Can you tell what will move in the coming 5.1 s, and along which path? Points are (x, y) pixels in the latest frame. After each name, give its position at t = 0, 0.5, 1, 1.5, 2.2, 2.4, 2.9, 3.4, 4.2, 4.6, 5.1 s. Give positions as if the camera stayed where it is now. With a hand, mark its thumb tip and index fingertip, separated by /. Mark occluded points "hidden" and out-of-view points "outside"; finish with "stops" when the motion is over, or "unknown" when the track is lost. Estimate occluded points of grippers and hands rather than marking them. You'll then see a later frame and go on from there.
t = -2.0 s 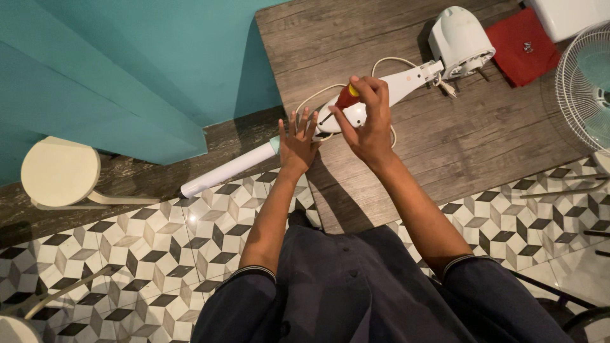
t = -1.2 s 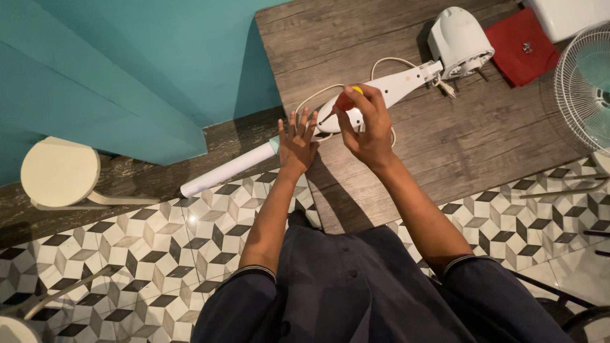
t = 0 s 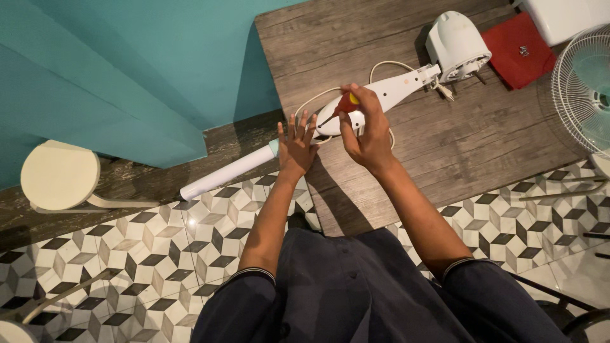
right hand: (340, 113)/(352, 85) (337, 109)/(354, 82) (338, 109)/(357, 81) (331, 114)/(356, 83) (340, 110)/(353, 83) (347, 109)/(362, 77) (341, 108)/(357, 78) (340, 108)/(362, 79) (344, 110)/(355, 80) (338, 113)/(354, 83) (350, 110)/(370, 81)

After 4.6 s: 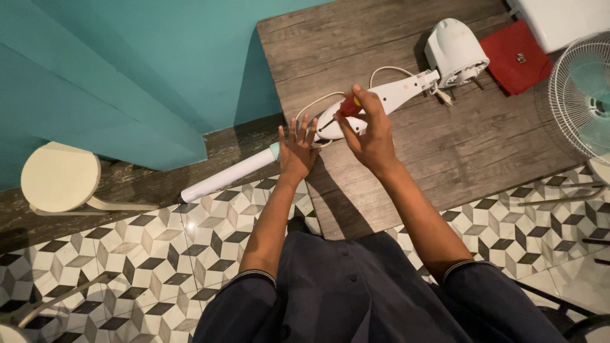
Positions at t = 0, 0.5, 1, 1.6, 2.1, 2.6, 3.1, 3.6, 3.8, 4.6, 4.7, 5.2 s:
right hand: (337, 116)/(354, 86) (349, 113)/(369, 85) (343, 120)/(357, 93) (335, 117)/(341, 86) (331, 116)/(347, 87) (336, 112)/(350, 85) (343, 112)/(359, 81) (335, 118)/(354, 87) (338, 114)/(357, 83) (347, 113)/(366, 83) (353, 113)/(373, 85) (345, 117)/(360, 89)

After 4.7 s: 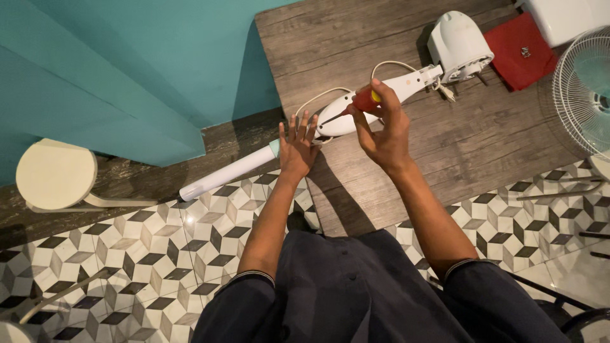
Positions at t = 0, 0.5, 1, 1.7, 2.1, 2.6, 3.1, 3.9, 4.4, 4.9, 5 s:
red screwdriver with yellow cap: (357, 105) (351, 108) (347, 106) (349, 109) (347, 100) (344, 112) (346, 106) stops
right hand: (352, 110)/(373, 81) (344, 113)/(360, 86) (342, 114)/(353, 84) (343, 115)/(352, 91) (347, 99)/(358, 71) (343, 99)/(349, 96) (363, 93)/(346, 93) (347, 98)/(359, 92) (333, 109)/(351, 86) (342, 110)/(356, 82) (350, 110)/(362, 82)

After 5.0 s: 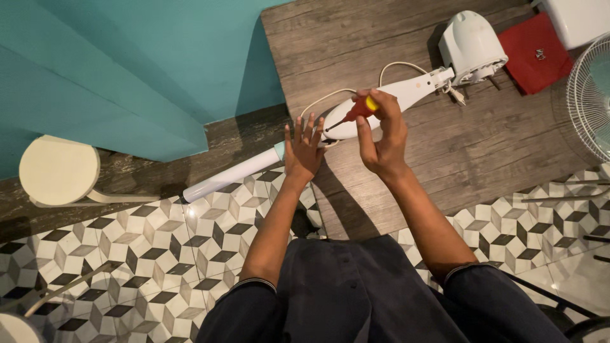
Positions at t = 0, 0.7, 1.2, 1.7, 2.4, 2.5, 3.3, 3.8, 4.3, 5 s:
red screwdriver with yellow cap: (356, 111) (359, 113) (356, 114) (358, 112) (358, 118) (359, 116) (363, 115) (360, 113) (358, 115) (372, 112)
right hand: (358, 115)/(372, 88) (352, 118)/(376, 89) (349, 122)/(374, 95) (351, 116)/(372, 89) (351, 121)/(374, 98) (353, 120)/(372, 97) (359, 119)/(378, 90) (352, 118)/(377, 90) (354, 120)/(369, 93) (368, 114)/(391, 88)

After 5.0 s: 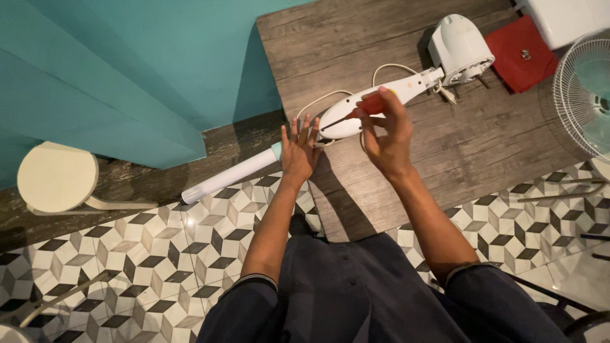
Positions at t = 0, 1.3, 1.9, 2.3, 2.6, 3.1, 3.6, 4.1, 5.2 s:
red screwdriver with yellow cap: (363, 109) (350, 114) (350, 112) (345, 110) (344, 114) (350, 122) (356, 116) (347, 115) (353, 115)
right hand: (360, 112)/(381, 84) (349, 126)/(359, 93) (337, 116)/(367, 91) (336, 118)/(356, 90) (336, 119)/(355, 93) (351, 128)/(358, 116) (367, 114)/(362, 120) (362, 115)/(351, 110) (370, 105)/(362, 101)

